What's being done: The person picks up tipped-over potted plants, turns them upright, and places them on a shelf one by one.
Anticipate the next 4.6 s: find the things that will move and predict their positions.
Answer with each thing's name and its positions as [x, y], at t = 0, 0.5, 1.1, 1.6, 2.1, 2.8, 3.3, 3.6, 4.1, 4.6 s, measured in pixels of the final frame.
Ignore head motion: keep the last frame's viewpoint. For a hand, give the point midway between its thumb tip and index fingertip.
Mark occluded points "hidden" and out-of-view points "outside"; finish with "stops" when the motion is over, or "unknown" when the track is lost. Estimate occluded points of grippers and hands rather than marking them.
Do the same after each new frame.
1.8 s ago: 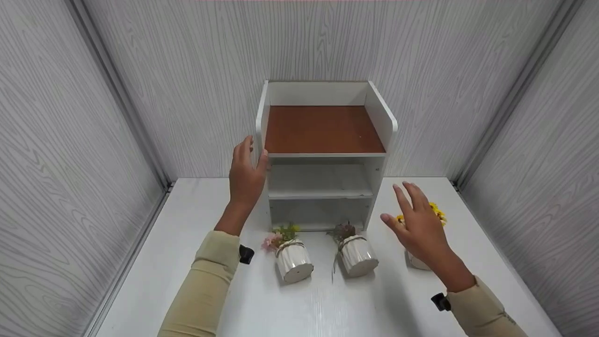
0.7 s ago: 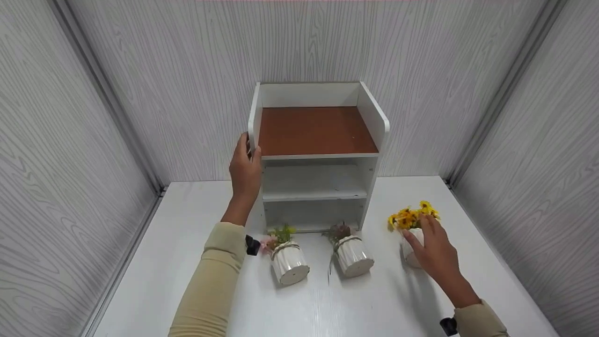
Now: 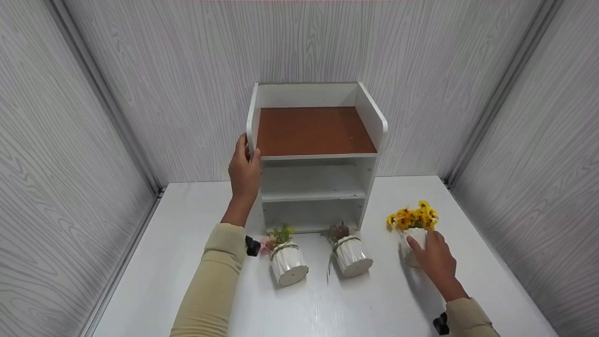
white pot with yellow sunflowers: [415, 243] [415, 242] [421, 244] [422, 248] [424, 255] [418, 257] [412, 252] stops
right hand: [414, 228] [415, 233] [423, 237] [424, 245] [422, 258] [412, 254] [410, 247] [411, 247] [408, 247] [413, 241]

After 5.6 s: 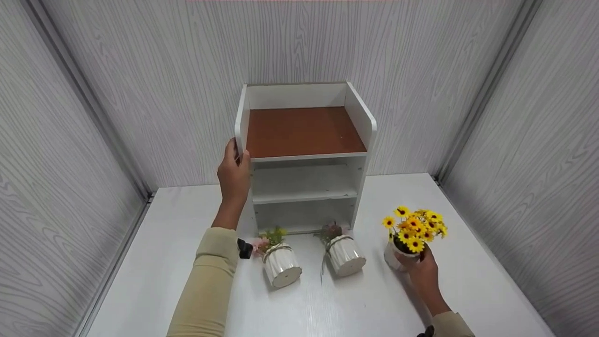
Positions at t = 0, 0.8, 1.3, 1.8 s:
white pot with yellow sunflowers: [403, 251] [404, 251] [401, 242] [391, 229]
right hand: [404, 239] [404, 239] [402, 230] [392, 215]

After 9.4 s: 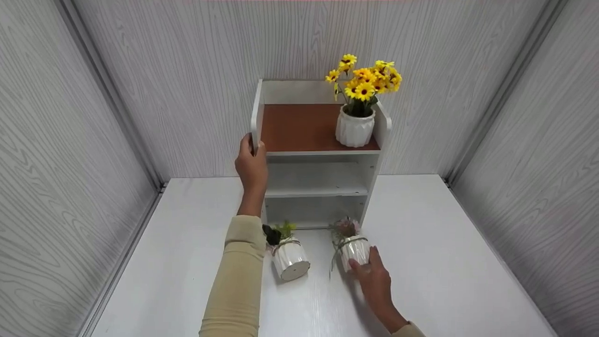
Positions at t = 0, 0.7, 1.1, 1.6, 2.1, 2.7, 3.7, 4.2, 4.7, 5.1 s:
white pot with pink flowers: [355, 252] [362, 259] [365, 264] [363, 265] [356, 259] [345, 253] [340, 252] stops
right hand: [357, 248] [363, 256] [365, 262] [362, 263] [356, 258] [344, 251] [339, 250] [344, 242] stops

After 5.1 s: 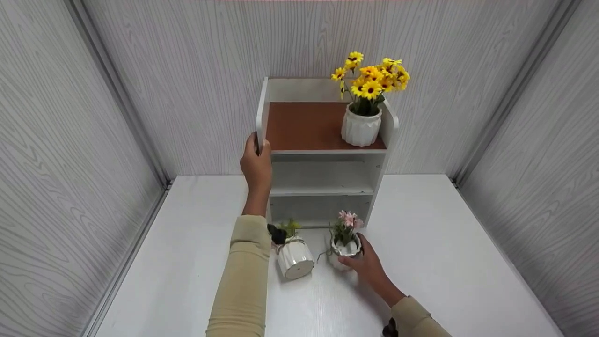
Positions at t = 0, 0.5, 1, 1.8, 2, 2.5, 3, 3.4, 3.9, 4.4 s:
white pot with pink flowers: [345, 250] [345, 250] [345, 246] [337, 210] [333, 193] [328, 155] [319, 141] [318, 135] [319, 129] [320, 125]
right hand: [344, 239] [342, 240] [343, 234] [337, 200] [332, 184] [325, 145] [316, 129] [313, 123] [315, 115] [315, 110]

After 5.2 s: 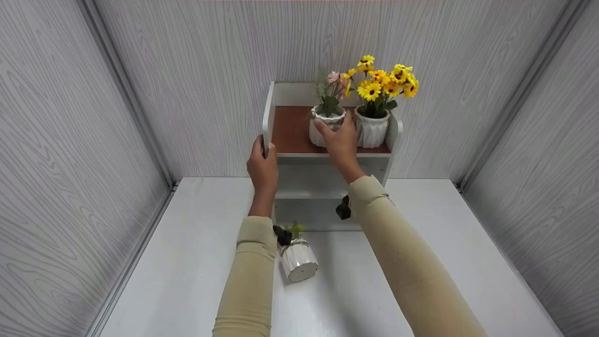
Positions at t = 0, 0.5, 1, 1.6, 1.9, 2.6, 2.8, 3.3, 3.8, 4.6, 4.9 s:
white pot with yellow and pink flowers: [298, 257] [298, 257] [298, 257] [298, 257] [298, 257] [298, 258] [297, 258] [298, 260] [301, 268] [305, 277] [306, 271]
right hand: [327, 109] [329, 120] [329, 138] [318, 204] [308, 228] [300, 247] [300, 249] [300, 253] [303, 265] [304, 275] [306, 267]

